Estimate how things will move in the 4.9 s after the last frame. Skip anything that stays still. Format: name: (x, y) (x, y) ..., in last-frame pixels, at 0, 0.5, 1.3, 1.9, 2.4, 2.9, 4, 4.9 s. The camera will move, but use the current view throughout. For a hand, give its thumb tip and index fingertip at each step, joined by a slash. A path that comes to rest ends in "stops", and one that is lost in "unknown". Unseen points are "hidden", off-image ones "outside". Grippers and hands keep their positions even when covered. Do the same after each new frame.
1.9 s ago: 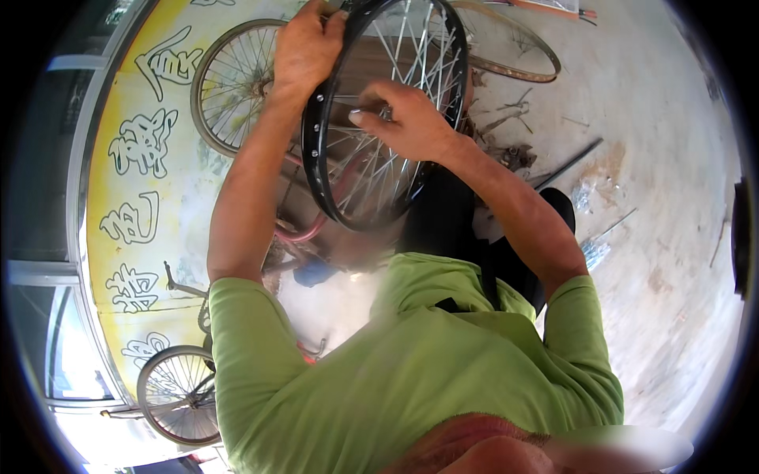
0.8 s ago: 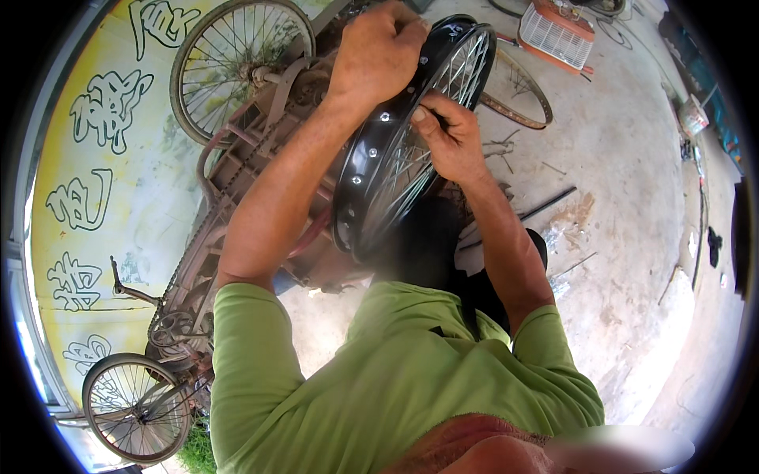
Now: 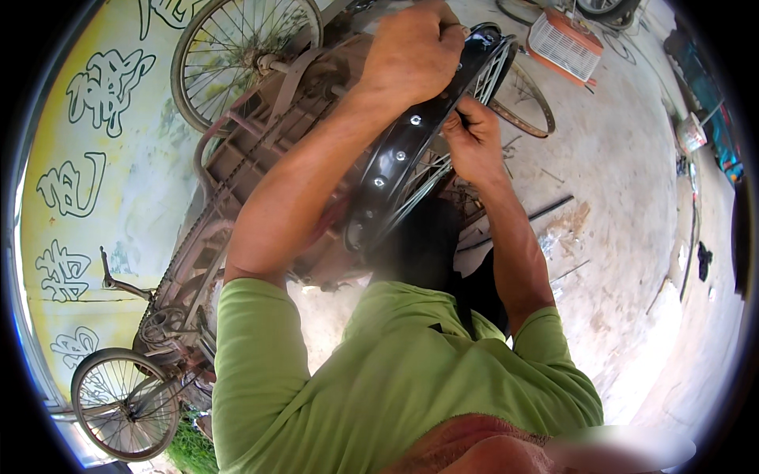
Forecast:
left hand: (455, 25)/(445, 26) (453, 21)/(443, 24) (455, 23)/(445, 24) (456, 18)/(445, 9) (411, 75)/(414, 58) (426, 76)/(438, 63) (429, 81)/(435, 70) (432, 83)/(442, 74)

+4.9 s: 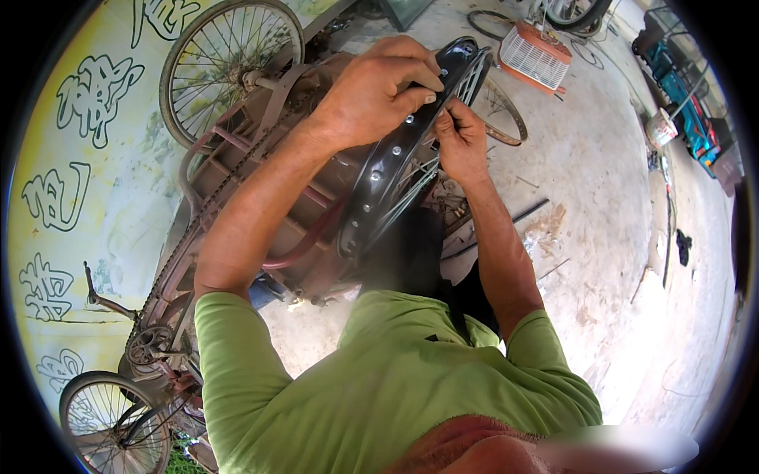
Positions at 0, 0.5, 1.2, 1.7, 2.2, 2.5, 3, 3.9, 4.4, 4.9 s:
black-rimmed spoked wheel: (412, 149) (413, 148) (413, 149) (414, 150) (421, 148) (424, 145) (430, 144) stops
left hand: (424, 93)/(433, 85) (418, 91)/(429, 81) (420, 95)/(431, 80) (419, 96)/(430, 82) (412, 91)/(427, 78) (413, 97)/(427, 80) (400, 94)/(418, 81) stops
right hand: (431, 109)/(427, 117) (432, 109)/(426, 115) (431, 109)/(424, 111) (431, 109)/(424, 110) (428, 106)/(421, 111) (417, 108)/(412, 111) stops

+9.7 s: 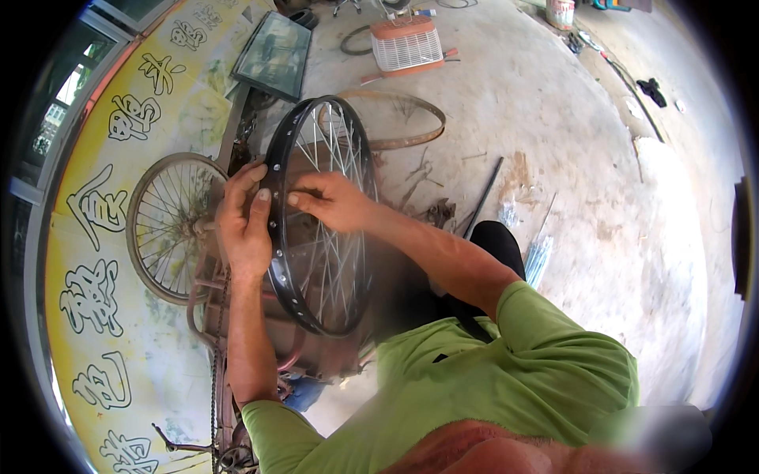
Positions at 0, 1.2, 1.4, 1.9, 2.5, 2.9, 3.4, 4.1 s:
black-rimmed spoked wheel: (323, 217) (300, 220) (299, 224) (297, 217) (303, 205) (314, 200) stops
left hand: (264, 195)/(264, 174) (284, 176)/(286, 154) (281, 177)/(284, 156) (279, 171)/(285, 152) (272, 169)/(282, 152) stops
right hand: (290, 201)/(297, 200) (311, 167)/(305, 167) (313, 180)/(303, 173) (309, 172)/(299, 174) (304, 179)/(302, 180) (300, 178)/(296, 179) (298, 176)/(302, 192) (295, 181)/(290, 184)

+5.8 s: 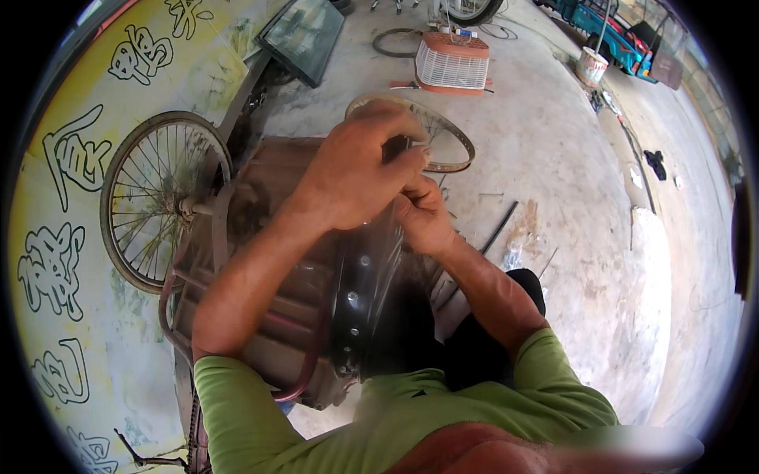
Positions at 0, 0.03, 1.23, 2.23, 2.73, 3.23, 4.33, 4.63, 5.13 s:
black-rimmed spoked wheel: (372, 246) (372, 246) (370, 241) (369, 241) (374, 236) (385, 228) (405, 252) (389, 236) (375, 245)
left hand: (415, 154)/(412, 137) (415, 154)/(411, 137) (393, 106)/(413, 117) (398, 113)/(411, 123) (415, 111)/(416, 117) (434, 103)/(433, 112) (395, 122)/(407, 123) (414, 112)/(421, 109) (418, 114)/(418, 109)
right hand: (389, 194)/(369, 186) (391, 193)/(369, 187) (387, 190)/(368, 187) (382, 189)/(370, 192) (414, 156)/(404, 151) (421, 155)/(412, 140) (372, 215)/(375, 206) (387, 201)/(390, 190) (378, 243)/(374, 232)

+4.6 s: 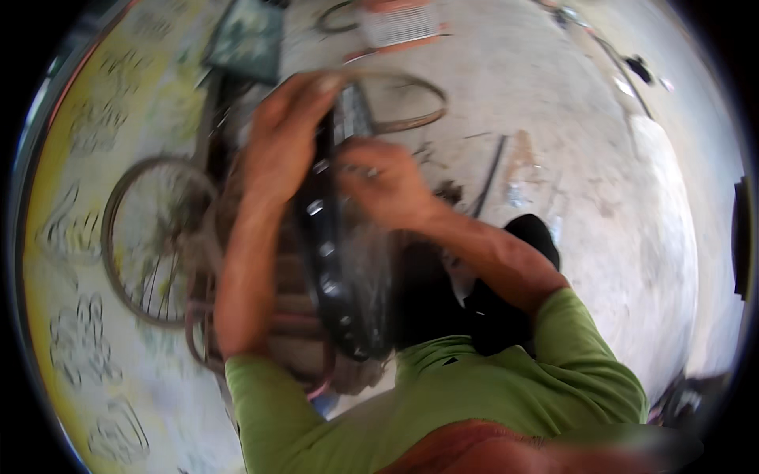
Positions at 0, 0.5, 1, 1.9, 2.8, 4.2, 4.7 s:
black-rimmed spoked wheel: (344, 219) (329, 232) (331, 232) (331, 233) (333, 233) (336, 220) (333, 223)
left hand: (321, 90)/(333, 83) (322, 90)/(330, 84) (320, 90)/(331, 85) (315, 95)/(325, 93) (294, 128)/(303, 106) (290, 184)/(293, 140) (337, 317)/(310, 251)
right hand: (332, 185)/(331, 173) (334, 230)/(326, 220) (335, 221)/(325, 212) (342, 224)/(328, 214) (346, 149)/(333, 131) (322, 148)/(310, 165) (324, 139)/(320, 163)

